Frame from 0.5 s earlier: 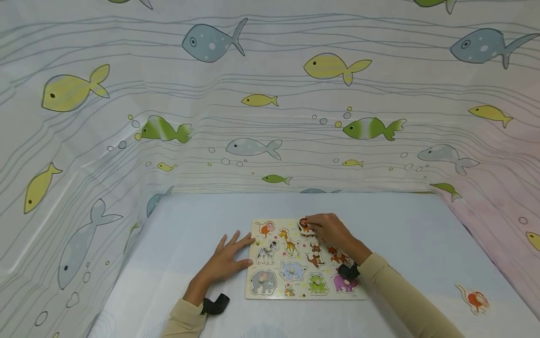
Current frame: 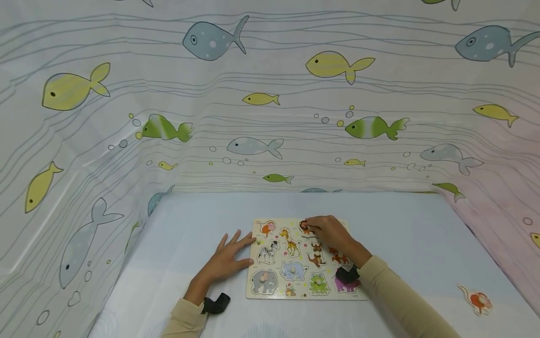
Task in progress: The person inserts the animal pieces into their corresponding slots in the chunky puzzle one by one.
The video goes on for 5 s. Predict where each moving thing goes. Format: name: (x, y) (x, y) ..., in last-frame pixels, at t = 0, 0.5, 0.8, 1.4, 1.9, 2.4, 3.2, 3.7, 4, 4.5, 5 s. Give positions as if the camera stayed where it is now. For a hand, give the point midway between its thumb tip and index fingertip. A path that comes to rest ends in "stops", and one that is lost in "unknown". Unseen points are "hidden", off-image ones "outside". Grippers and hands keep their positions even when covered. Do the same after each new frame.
right hand: (302, 227) (302, 229) (303, 228) (302, 229) (311, 217) (366, 226) (443, 260) (475, 285) (482, 293) unknown

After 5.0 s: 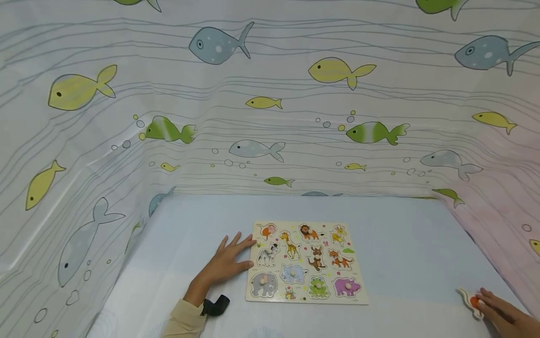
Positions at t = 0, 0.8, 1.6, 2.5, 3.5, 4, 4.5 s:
orange monkey puzzle piece: (476, 302) (408, 254) (313, 232) (274, 224) (264, 230) (266, 231) hidden
right hand: (476, 299) (405, 253) (309, 231) (269, 221) (258, 228) (259, 230) unknown

